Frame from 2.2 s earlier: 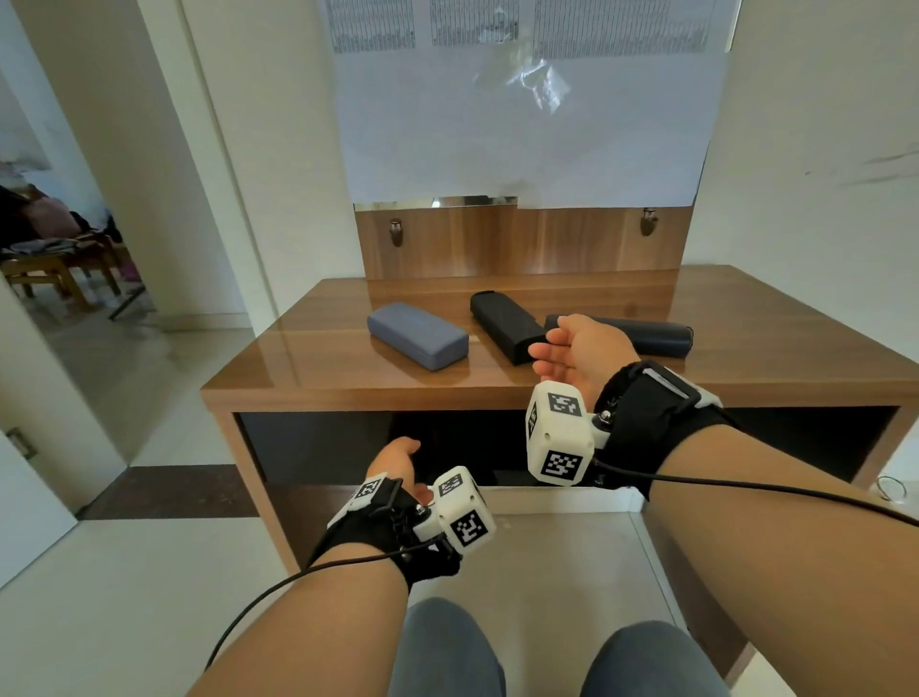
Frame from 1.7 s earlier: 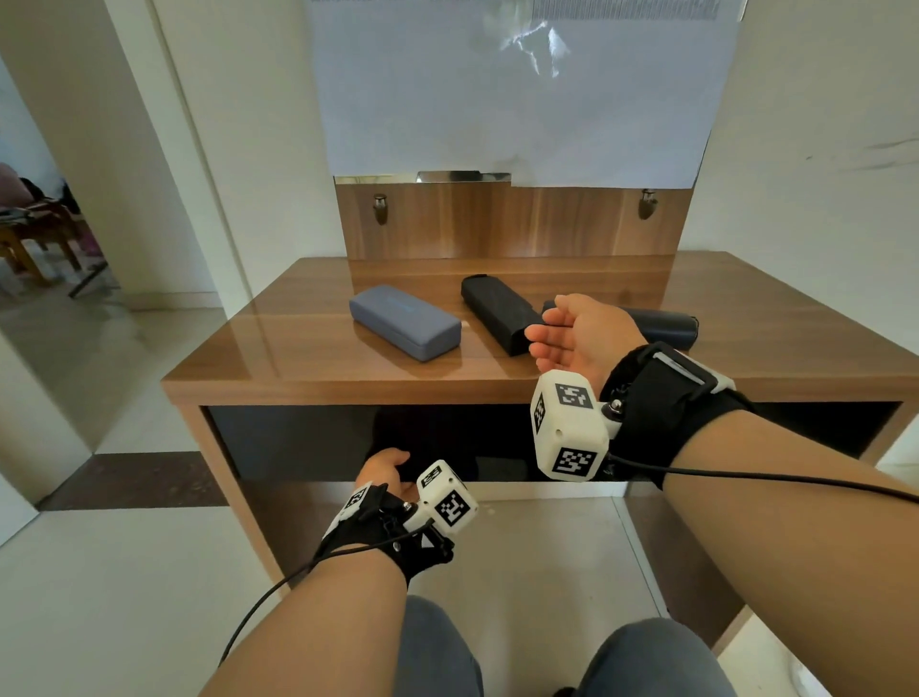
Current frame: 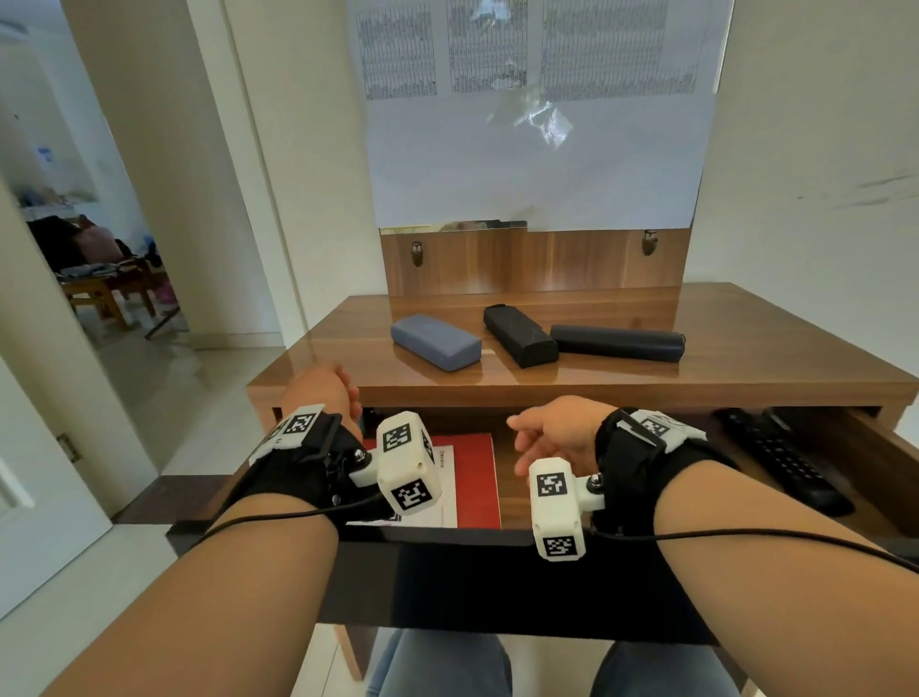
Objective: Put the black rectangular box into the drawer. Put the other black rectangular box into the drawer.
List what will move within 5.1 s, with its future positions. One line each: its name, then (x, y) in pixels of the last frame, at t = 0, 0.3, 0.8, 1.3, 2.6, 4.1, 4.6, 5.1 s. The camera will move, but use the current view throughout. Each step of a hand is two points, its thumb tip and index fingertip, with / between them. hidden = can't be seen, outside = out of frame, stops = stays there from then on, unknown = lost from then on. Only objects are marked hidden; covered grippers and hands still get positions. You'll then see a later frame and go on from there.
slim black rectangular box: (617, 342) (617, 342) (617, 342) (607, 336) (653, 397) (614, 433) stops
black rectangular box: (520, 335) (520, 335) (520, 335) (520, 335) (520, 335) (520, 335) (517, 326) (570, 338)
left hand: (336, 364)/(342, 369) (375, 345)/(384, 353) (453, 325)/(459, 329) (514, 313)/(516, 316) (566, 347)/(567, 350) (544, 379)/(568, 385) (498, 357)/(506, 348) (513, 354)/(495, 341)
right hand: (508, 426)/(519, 455) (528, 391)/(530, 411) (583, 336)/(580, 344) (612, 341)/(625, 321) (666, 425)/(668, 391) (608, 398)/(610, 401) (510, 351)/(541, 336) (604, 360)/(601, 321)

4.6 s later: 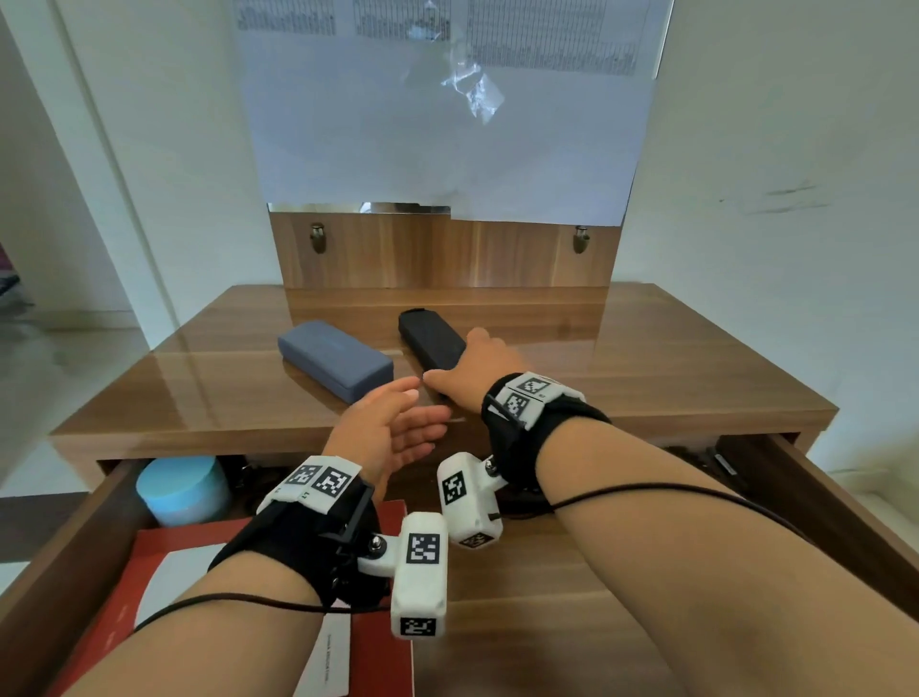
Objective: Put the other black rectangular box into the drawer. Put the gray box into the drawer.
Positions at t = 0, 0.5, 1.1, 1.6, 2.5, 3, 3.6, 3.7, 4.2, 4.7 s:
black rectangular box: (437, 343) (503, 382) (575, 550) (571, 562) stops
blue-gray box: (335, 359) (335, 359) (335, 359) (335, 359) (328, 360) (508, 462) (585, 584) (583, 589) (595, 636) (595, 636)
left hand: (412, 390)/(423, 375) (431, 389)/(409, 365) (496, 488)/(497, 492) (490, 479)/(496, 479) (333, 418)/(341, 418) (403, 415)/(412, 421) (490, 521)/(488, 532) (496, 532)/(492, 543) (499, 544)/(494, 559) (482, 469)/(490, 482)
right hand: (428, 376)/(466, 353) (539, 397)/(535, 345) (625, 548)/(574, 492) (590, 513)/(569, 468) (330, 394)/(369, 357) (567, 498)/(536, 431) (659, 601)/(604, 517) (661, 610)/(605, 530) (644, 615)/(602, 559) (636, 562)/(606, 521)

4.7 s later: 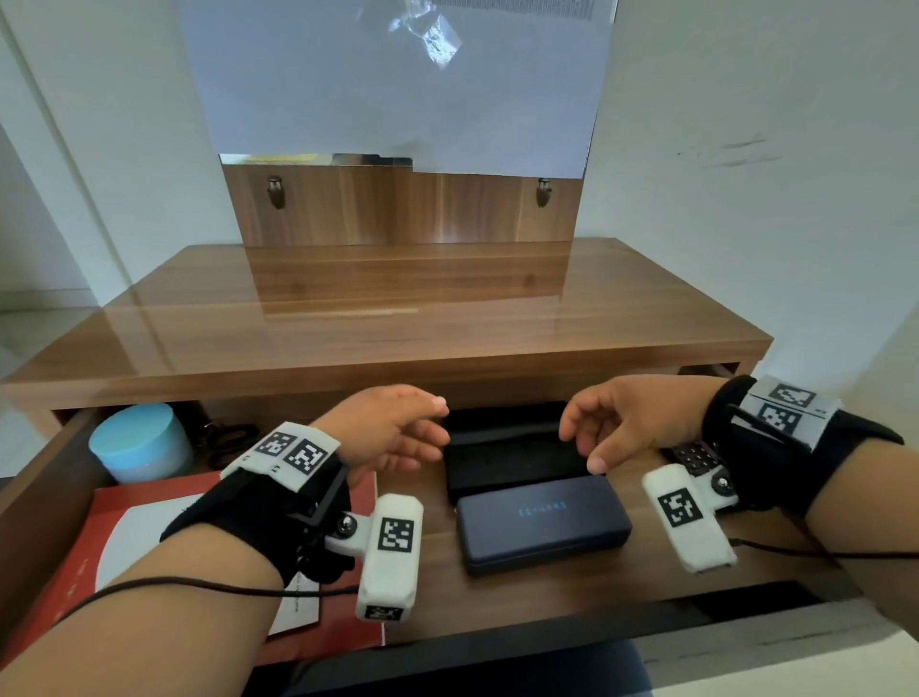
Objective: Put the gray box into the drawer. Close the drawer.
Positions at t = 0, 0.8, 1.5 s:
wooden drawer with black front: (438, 539) (435, 525) (428, 491)
left hand: (442, 399)/(451, 411) (437, 347)/(452, 355) (421, 317)/(435, 322)
right hand: (584, 473)/(560, 441) (593, 592)/(543, 533) (563, 507)/(537, 449)

